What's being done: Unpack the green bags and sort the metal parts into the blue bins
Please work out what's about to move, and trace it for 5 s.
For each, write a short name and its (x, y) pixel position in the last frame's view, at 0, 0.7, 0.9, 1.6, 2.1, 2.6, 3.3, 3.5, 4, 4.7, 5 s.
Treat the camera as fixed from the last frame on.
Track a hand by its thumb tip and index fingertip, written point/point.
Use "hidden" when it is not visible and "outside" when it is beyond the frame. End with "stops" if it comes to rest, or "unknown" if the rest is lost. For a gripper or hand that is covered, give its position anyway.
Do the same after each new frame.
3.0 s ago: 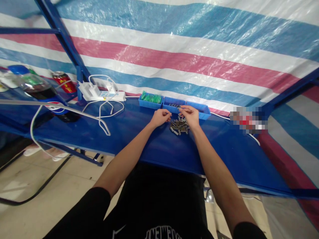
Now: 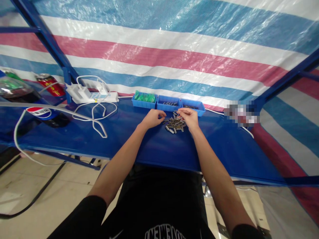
small dark screw: hidden hidden hidden hidden hidden hidden hidden hidden (167, 118) (171, 113) (171, 114)
left hand: (164, 119)/(167, 118) (163, 120)/(166, 120) (164, 121)/(165, 121) (170, 114)/(168, 115) (170, 115)/(169, 111) (171, 114)/(170, 113) (167, 121)/(169, 122) (165, 120)/(167, 121) (166, 120)/(168, 120) (170, 111)/(168, 111) (171, 115)/(169, 111)
right hand: (177, 111)/(178, 111) (188, 108)/(189, 103) (186, 109)/(187, 105) (179, 111)/(178, 109) (173, 115)/(172, 112) (172, 115)/(172, 114) (184, 108)/(183, 105) (183, 108)/(183, 106) (182, 108)/(182, 107) (174, 114)/(173, 112) (173, 115)/(173, 113)

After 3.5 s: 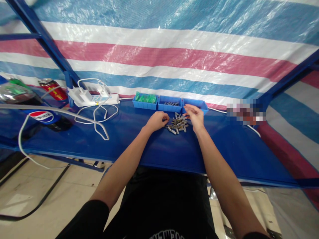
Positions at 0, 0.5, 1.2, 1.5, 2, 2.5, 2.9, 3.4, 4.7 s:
small dark screw: hidden (169, 119) (172, 113) (173, 114) hidden hidden hidden hidden hidden
small dark screw: hidden hidden hidden hidden hidden hidden (165, 121) (172, 115) hidden
left hand: (167, 121)/(169, 121) (168, 120)/(169, 120) (172, 112)/(169, 111) (173, 115)/(170, 111) (165, 121)/(167, 121) (163, 122)/(164, 122) (163, 121)/(164, 122) (171, 117)/(170, 115) (163, 130)/(162, 128)
right hand: (185, 108)/(185, 106) (184, 108)/(184, 107) (175, 114)/(175, 112) (175, 115)/(175, 113) (187, 109)/(189, 104) (186, 109)/(186, 107) (185, 109)/(186, 107) (178, 114)/(177, 112) (187, 108)/(189, 102)

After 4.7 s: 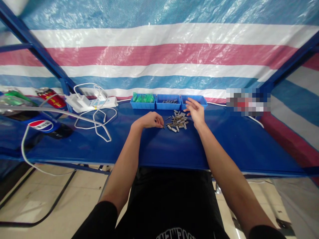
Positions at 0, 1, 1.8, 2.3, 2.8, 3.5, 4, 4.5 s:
small dark screw: (163, 127) (173, 112) hidden hidden hidden hidden hidden hidden
small dark screw: hidden hidden hidden (171, 114) (174, 111) (173, 110) (188, 102) hidden
left hand: (163, 128)/(162, 127) (174, 112)/(168, 110) (170, 118)/(172, 118) (171, 115)/(172, 112) (173, 113)/(172, 110) (173, 109)/(171, 107) (169, 118)/(179, 117) (171, 119)/(173, 119)
right hand: (186, 105)/(187, 99) (176, 112)/(175, 110) (186, 104)/(188, 101) (182, 106)/(182, 104) (177, 111)/(177, 108) (175, 112)/(174, 112) (189, 104)/(190, 102) (181, 114)/(179, 114)

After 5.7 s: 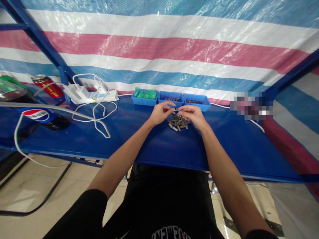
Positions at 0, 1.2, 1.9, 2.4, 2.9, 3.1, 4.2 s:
small dark screw: hidden hidden (175, 107) (175, 110) (190, 101) hidden hidden
left hand: (175, 110)/(175, 107) (171, 116)/(174, 116) (175, 108)/(172, 106) (176, 113)/(173, 105) (171, 117)/(172, 117) (170, 117)/(170, 118) (173, 110)/(172, 107)
right hand: (179, 113)/(179, 110) (188, 106)/(189, 102) (178, 112)/(178, 108) (178, 112)/(177, 110) (191, 103)/(192, 100) (191, 104)/(192, 101) (184, 107)/(183, 105)

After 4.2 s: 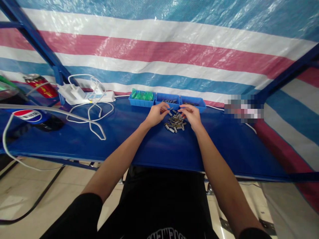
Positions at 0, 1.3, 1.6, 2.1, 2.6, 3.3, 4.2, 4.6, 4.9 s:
left hand: (170, 112)/(169, 109) (172, 120)/(175, 120) (170, 119)/(172, 121) (167, 118)/(171, 118) (167, 109)/(168, 108) (172, 111)/(167, 106) (166, 118)/(174, 120) (165, 120)/(169, 120) (165, 119)/(166, 120)
right hand: (181, 110)/(180, 107) (188, 105)/(188, 103) (187, 106)/(187, 104) (186, 107)/(185, 105) (184, 108)/(183, 106) (175, 113)/(174, 110) (187, 107)/(190, 100) (186, 108)/(187, 103) (183, 109)/(184, 105)

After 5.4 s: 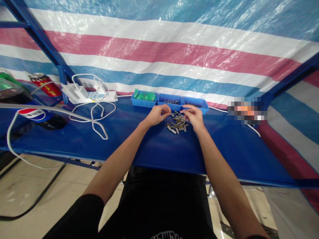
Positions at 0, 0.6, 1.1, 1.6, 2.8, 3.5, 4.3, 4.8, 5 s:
left hand: (171, 115)/(171, 114) (173, 110)/(171, 109) (174, 116)/(172, 110) (173, 122)/(175, 122) (175, 112)/(173, 111) (175, 110)/(170, 116) (176, 115)/(173, 114) (163, 121)/(166, 121) (162, 120)/(166, 120)
right hand: (183, 111)/(182, 107) (177, 116)/(176, 111) (177, 114)/(177, 112) (189, 105)/(190, 102) (181, 110)/(180, 108) (176, 114)/(176, 112) (177, 114)/(177, 112) (191, 107)/(193, 103) (191, 107)/(192, 105)

